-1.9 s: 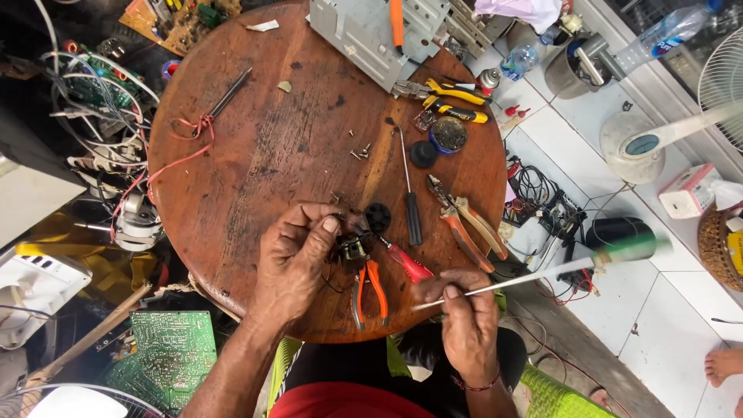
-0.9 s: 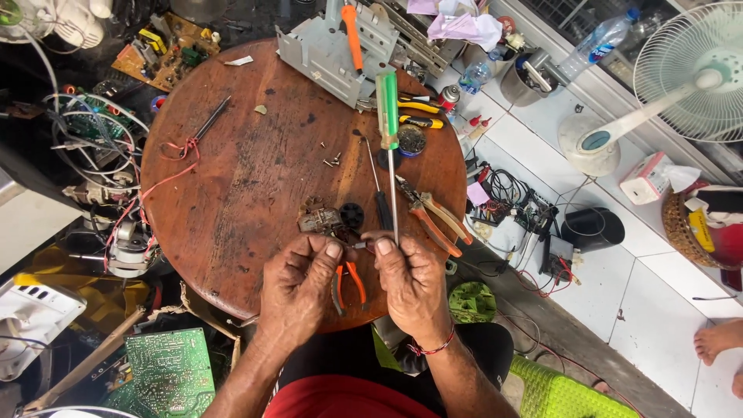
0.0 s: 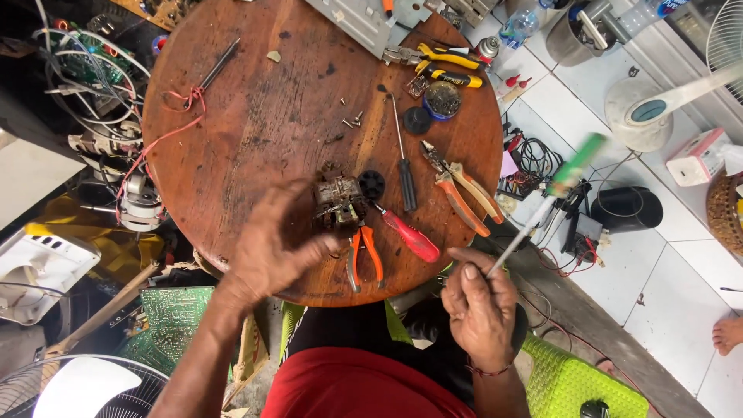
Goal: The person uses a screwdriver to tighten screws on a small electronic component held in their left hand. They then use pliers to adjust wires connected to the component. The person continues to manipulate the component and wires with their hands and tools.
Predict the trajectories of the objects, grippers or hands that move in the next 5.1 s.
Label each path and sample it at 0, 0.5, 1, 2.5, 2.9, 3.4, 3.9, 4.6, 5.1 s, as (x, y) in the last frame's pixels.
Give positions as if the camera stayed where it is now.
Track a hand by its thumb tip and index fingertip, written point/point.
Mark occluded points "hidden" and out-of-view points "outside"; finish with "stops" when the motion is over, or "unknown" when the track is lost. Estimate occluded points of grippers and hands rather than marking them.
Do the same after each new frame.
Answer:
long green-handled screwdriver: (543, 207) (476, 226) (492, 303) (358, 199) (413, 193) (110, 277) (68, 308) (164, 326) (163, 320)
small electric motor with wires: (339, 203) (344, 207) (336, 209) (309, 243) (304, 242) (304, 242) (304, 242) (307, 237) (309, 238)
left hand: (337, 243)/(311, 181) (344, 249)/(336, 170) (347, 240)/(341, 173) (314, 209)/(312, 199) (275, 208)/(291, 198) (248, 292)/(267, 279) (246, 293)/(247, 280) (295, 239)/(293, 232) (292, 238)/(293, 235)
right hand: (468, 272)/(451, 255) (451, 292)/(432, 286) (435, 301)/(416, 286) (355, 262)/(342, 248) (396, 265)/(379, 244) (339, 305)/(338, 291) (346, 290)/(337, 295) (323, 233)/(321, 225) (327, 231)/(327, 230)

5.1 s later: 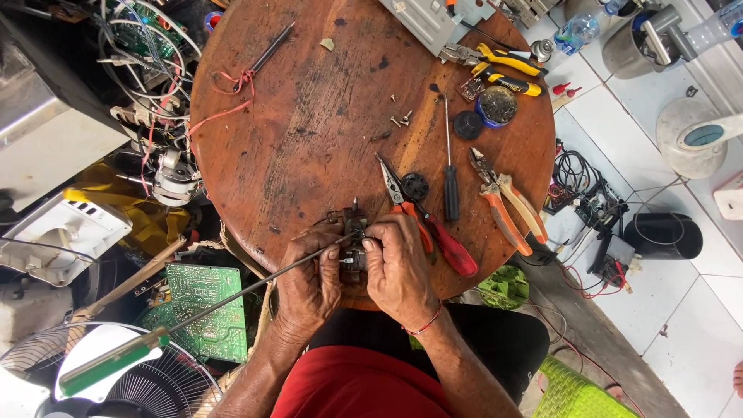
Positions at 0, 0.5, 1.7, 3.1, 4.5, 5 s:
long green-handled screwdriver: (203, 313) (200, 315) (199, 311) (192, 287) (249, 323) (262, 334)
left hand: (335, 242)/(335, 238) (331, 242)/(331, 241) (325, 245)/(325, 245) (330, 237)/(330, 236) (354, 241)/(349, 239) (362, 245)/(356, 242)
right hand: (369, 236)/(369, 235) (360, 239)/(366, 226) (366, 227)/(358, 212) (366, 230)/(365, 223) (367, 230)/(366, 223) (378, 227)/(372, 228)

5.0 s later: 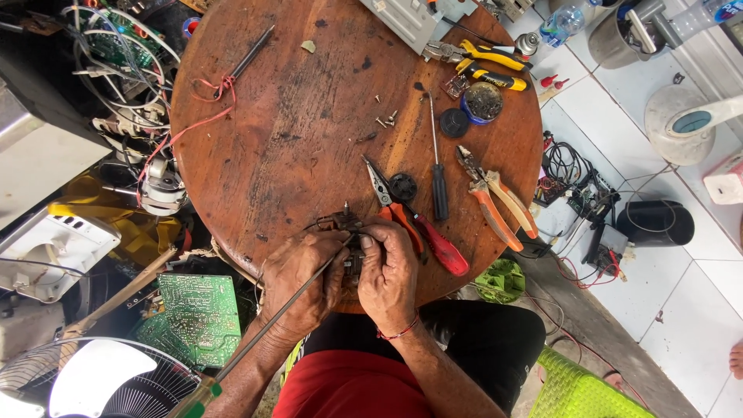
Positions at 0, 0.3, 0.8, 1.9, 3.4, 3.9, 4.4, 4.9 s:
long green-handled screwdriver: (250, 345) (236, 332) (175, 298) (182, 303) (172, 266) (186, 264) (218, 299) (215, 292)
small electric motor with wires: (349, 250) (350, 250) (344, 252) (346, 249) (347, 255) (352, 253) (371, 246) (370, 246)
left hand: (350, 250)/(344, 246) (344, 251)/(343, 249) (326, 241)/(324, 241) (332, 241)/(333, 235) (303, 237)/(308, 237) (315, 232)/(320, 236) (346, 220)/(348, 225) (341, 217)/(343, 221)
right hand: (367, 231)/(360, 231) (365, 231)/(362, 229) (358, 233)/(357, 229) (364, 230)/(359, 230) (349, 244)/(346, 240) (365, 234)/(363, 236) (390, 243)/(385, 229) (412, 235)/(410, 231)

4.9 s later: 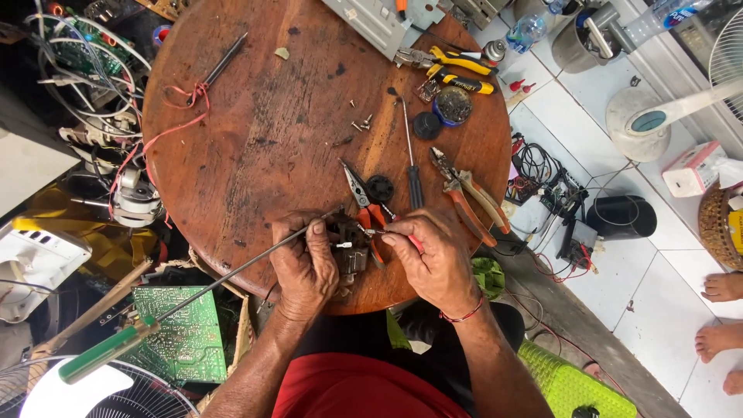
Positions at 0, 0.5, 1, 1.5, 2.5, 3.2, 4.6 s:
long green-handled screwdriver: (192, 298) (147, 293) (79, 272) (583, 273) (417, 324) (518, 361) (427, 326)
small electric motor with wires: (347, 246) (342, 250) (342, 250) (343, 253) (357, 258) (370, 282) (311, 242)
small carbon brush with spring: (369, 231) (383, 230) (383, 190) (384, 155) stops
left hand: (318, 219)/(320, 222) (286, 219)/(292, 217) (249, 226)/(255, 221) (362, 284)/(315, 243) (379, 297)/(322, 243) (376, 324)/(340, 262) (334, 263)/(283, 229)
right hand: (388, 234)/(385, 230) (396, 228)/(386, 236) (388, 184)/(389, 162) (497, 283)/(473, 256) (435, 353)/(430, 325) (516, 375)/(527, 354) (407, 323)/(388, 289)

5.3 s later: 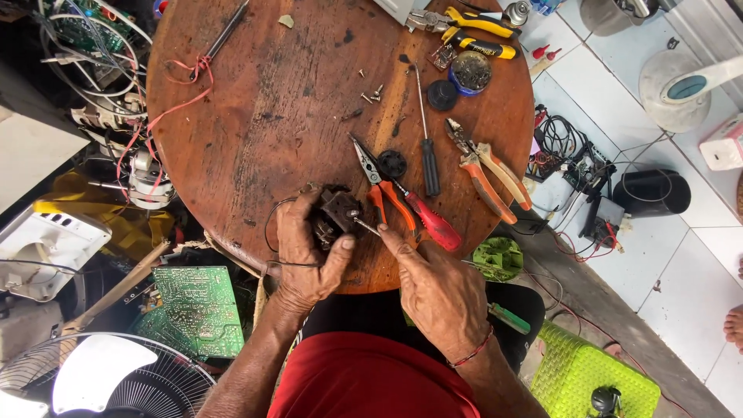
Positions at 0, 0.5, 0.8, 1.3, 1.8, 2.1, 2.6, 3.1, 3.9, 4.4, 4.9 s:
long green-handled screwdriver: (441, 279) (438, 284) (435, 277) (431, 283) (429, 280) (441, 268) (443, 247) (445, 266) (452, 257) (455, 233) (462, 222)
small electric motor with wires: (336, 217) (340, 219) (335, 217) (336, 217) (332, 217) (313, 216) (314, 222) (317, 221) (322, 220) (320, 231) (327, 236)
left hand: (348, 240)/(316, 193) (356, 244)/(319, 197) (351, 241)/(310, 193) (350, 243)/(308, 193) (346, 250)/(305, 194) (346, 241)/(303, 188) (333, 244)/(325, 191) (336, 239)/(332, 194) (340, 239)/(336, 192) (340, 257)/(331, 201) (348, 272)/(347, 213)
right hand: (402, 258)/(385, 227) (402, 264)/(386, 233) (401, 261)/(384, 231) (392, 265)/(380, 233) (390, 261)/(376, 232) (402, 254)/(388, 229) (385, 236)/(355, 209) (391, 260)/(351, 232) (393, 243)/(358, 221) (401, 222)/(367, 202) (399, 205)/(367, 187)

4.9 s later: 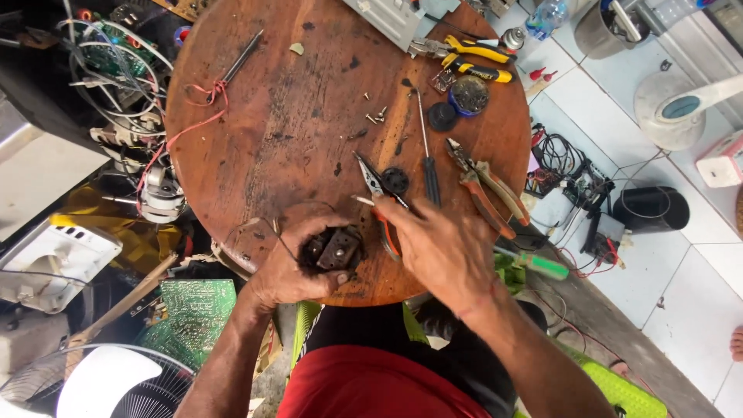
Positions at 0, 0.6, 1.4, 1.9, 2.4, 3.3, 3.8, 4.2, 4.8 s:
long green-handled screwdriver: (461, 237) (437, 268) (438, 289) (442, 261) (461, 282) (457, 258) (457, 269) (458, 273) (455, 291)
small electric motor with wires: (332, 250) (327, 247) (327, 243) (325, 237) (327, 236) (332, 235) (334, 236) stops
left hand: (352, 285)/(351, 228) (326, 265)/(295, 234) (346, 275)/(320, 202) (345, 265)/(334, 195) (348, 254)/(338, 200) (346, 249)/(346, 201) (349, 252)/(346, 200) (355, 260)/(335, 200) (354, 265)/(328, 210)
right hand: (401, 220)/(371, 204) (378, 250)/(353, 230) (382, 274)/(364, 245) (384, 245)/(364, 226) (390, 274)/(365, 265) (386, 243)/(362, 224) (379, 249)/(361, 230) (395, 257)/(367, 232) (381, 266)/(365, 239)

